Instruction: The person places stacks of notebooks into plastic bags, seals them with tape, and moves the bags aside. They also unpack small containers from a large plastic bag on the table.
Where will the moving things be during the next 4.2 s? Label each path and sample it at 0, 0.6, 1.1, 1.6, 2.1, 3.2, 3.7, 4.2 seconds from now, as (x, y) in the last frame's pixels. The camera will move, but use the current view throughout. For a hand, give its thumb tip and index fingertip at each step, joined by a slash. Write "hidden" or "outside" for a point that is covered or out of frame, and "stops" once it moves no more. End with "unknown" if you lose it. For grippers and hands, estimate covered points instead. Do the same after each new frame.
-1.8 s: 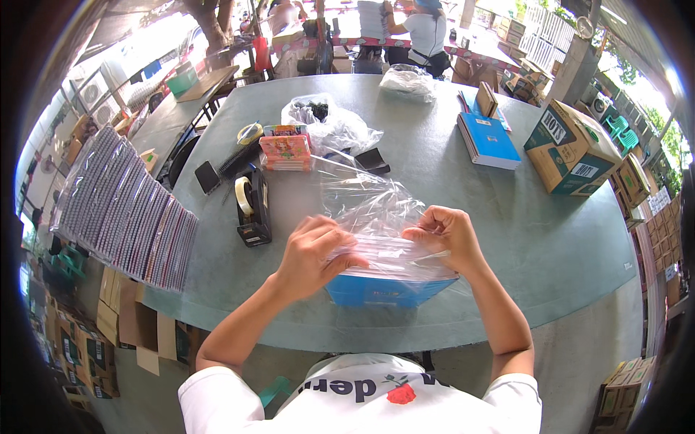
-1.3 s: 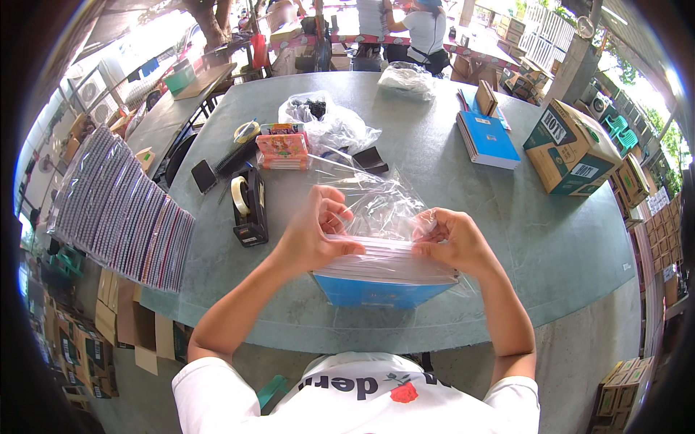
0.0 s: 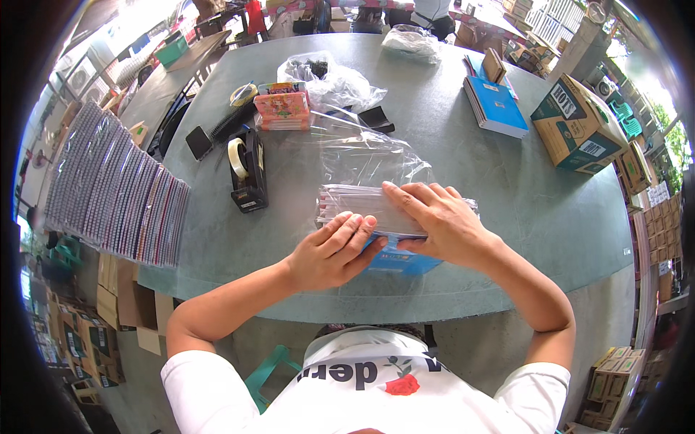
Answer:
plastic-wrapped notebook stack with blue and magenta covers: (391, 226) (382, 233) (386, 229) (385, 230) (399, 231) (371, 305) (151, 224) (64, 145)
left hand: (364, 250)/(378, 242) (237, 174)/(239, 183) (235, 210)/(232, 214) (340, 256)/(327, 270) (250, 174)/(244, 181) (293, 333)/(341, 309) (153, 378)/(127, 345) (157, 352)/(158, 348)
right hand: (399, 245)/(388, 187) (416, 249)/(387, 188) (415, 238)/(388, 181) (413, 243)/(392, 181) (471, 191)/(461, 186) (443, 287)/(399, 303) (238, 253)/(211, 231) (74, 141)/(70, 110)

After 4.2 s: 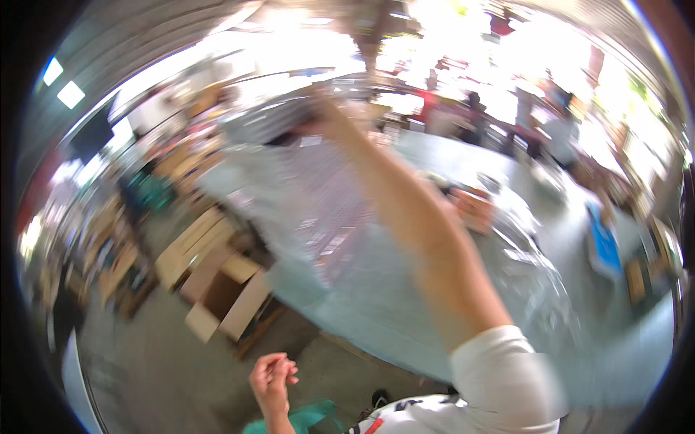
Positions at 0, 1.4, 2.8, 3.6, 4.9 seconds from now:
plastic-wrapped notebook stack with blue and magenta covers: (277, 117) (407, 135) stops
clear plastic wrapping sheet: (527, 277) (547, 303) (513, 341) (496, 314) (496, 314)
left hand: (281, 360)/(280, 357) (477, 286)/(476, 272) (505, 357)/(510, 355) (381, 351)/(382, 358) (376, 373)/(377, 374)
right hand: (304, 126)/(315, 96) (595, 374)/(571, 371) (523, 322)/(524, 307) (519, 297)/(523, 281) (377, 368)/(383, 368)

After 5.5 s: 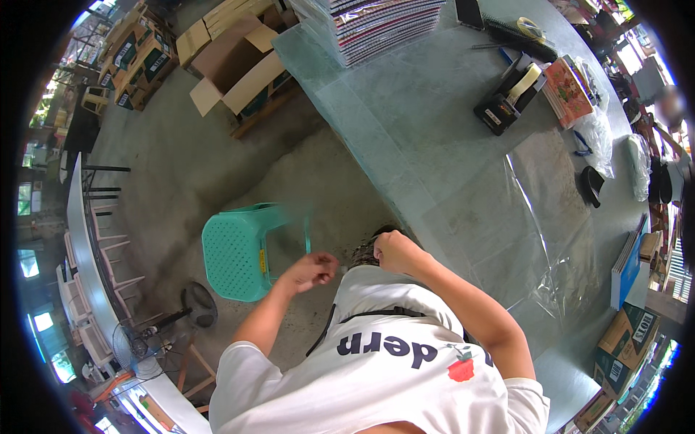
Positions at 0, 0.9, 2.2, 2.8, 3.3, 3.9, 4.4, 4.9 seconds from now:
stack of spiral notebooks with blue cover: (627, 268) (627, 268) (607, 297) (570, 303) (552, 291) (553, 264) stops
clear plastic wrapping sheet: (527, 222) (527, 222) (527, 222) (527, 222) (527, 222) (527, 222) (527, 222) (553, 281)
left hand: (331, 266)/(331, 263) (580, 280)/(572, 276) (596, 298)/(615, 254) (534, 292)/(584, 234) (508, 275)/(535, 246) (534, 277)/(518, 243) (536, 280)/(514, 241) (551, 214)/(538, 191)
right hand: (381, 256)/(377, 257) (594, 333)/(587, 333) (563, 333)/(583, 308) (545, 334)/(579, 322) (543, 323)/(563, 321) (541, 300)/(525, 297) (559, 318)/(544, 315) (568, 343)/(556, 341)

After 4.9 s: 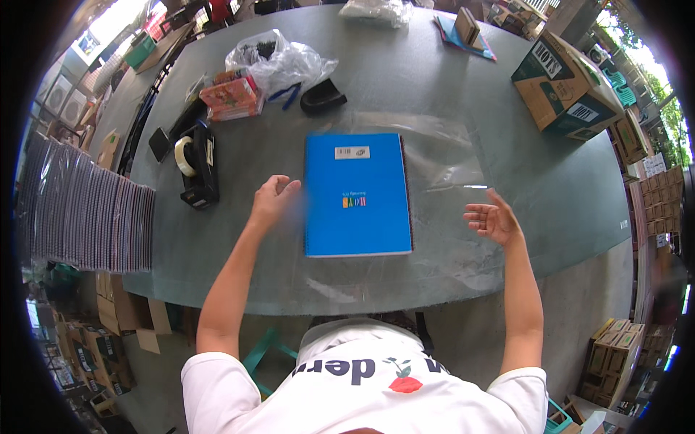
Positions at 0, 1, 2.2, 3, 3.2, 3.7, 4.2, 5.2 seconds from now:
clear plastic wrapping sheet: (380, 197) (347, 181) (325, 202) (350, 193) (354, 186) (343, 182) (323, 203) (358, 198)
left hand: (298, 183)/(287, 179) (328, 73)/(328, 44) (248, 199)/(240, 201) (372, 226)/(363, 224) (298, 161)/(296, 162) (228, 86)/(221, 75) (203, 176)/(209, 186) (368, 193)/(348, 199)
right hand: (486, 190)/(477, 204) (341, 218)/(346, 222) (351, 200)/(350, 177) (371, 226)/(351, 195) (367, 236)/(358, 205) (371, 235)/(369, 209) (368, 190)/(372, 186) (369, 206)/(363, 147)

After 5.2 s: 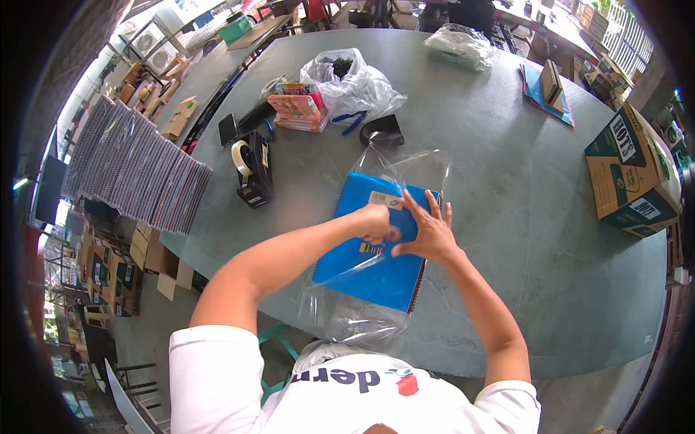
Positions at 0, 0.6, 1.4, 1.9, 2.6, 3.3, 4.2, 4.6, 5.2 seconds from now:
stack of spiral notebooks with blue cover: (376, 243) (381, 245) (383, 246) (371, 253) (359, 257) (359, 269) (365, 249) (371, 245) (376, 245)
clear plastic wrapping sheet: (376, 247) (378, 249) (366, 253) (367, 251) (363, 245) (355, 274) (362, 256) (371, 251) (372, 247)
left hand: (397, 240)/(375, 240) (314, 239)/(328, 196) (246, 296)/(277, 297) (371, 254)/(380, 250) (345, 232)/(352, 187) (324, 277)/(344, 285) (250, 198)/(250, 204) (355, 270)/(363, 279) (397, 280)/(420, 263)
right hand: (393, 253)/(405, 194) (428, 294)/(439, 225) (435, 277)/(438, 250) (386, 287)/(372, 268) (382, 262)/(422, 216) (352, 293)/(362, 231) (389, 270)/(370, 197) (396, 260)/(376, 190) (412, 281)/(399, 197)

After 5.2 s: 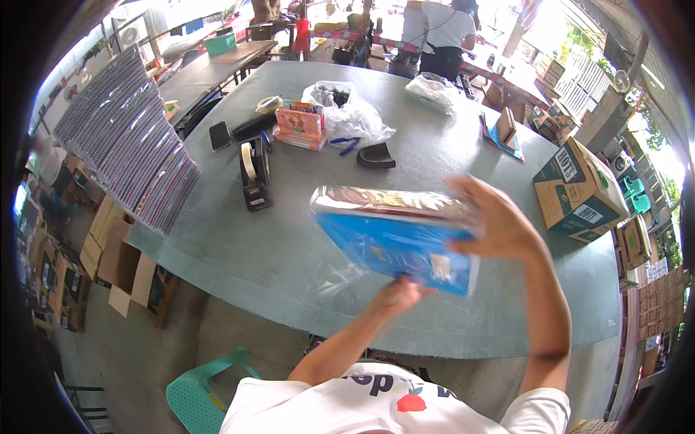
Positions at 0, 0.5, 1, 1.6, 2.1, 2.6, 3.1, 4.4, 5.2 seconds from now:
stack of spiral notebooks with blue cover: (400, 233) (368, 245) (389, 240) (359, 247) (366, 245) (362, 237) (368, 246) (368, 238) (371, 229)
clear plastic wrapping sheet: (396, 235) (366, 250) (389, 238) (359, 247) (365, 243) (362, 237) (369, 233) (372, 220) (374, 211)
left hand: (404, 273)/(419, 260) (303, 170)/(313, 184) (362, 234)/(352, 219) (291, 265)/(284, 226) (384, 183)/(391, 149) (315, 251)/(307, 207) (290, 316)/(305, 280) (327, 246)/(326, 229) (330, 220)/(332, 206)
right hand: (450, 242)/(446, 180) (419, 225)/(406, 226) (395, 271)/(463, 227) (400, 275)/(422, 247) (405, 268)/(425, 249) (391, 293)/(398, 239) (408, 272)/(416, 242) (409, 263)/(409, 246) (420, 244)/(420, 236)

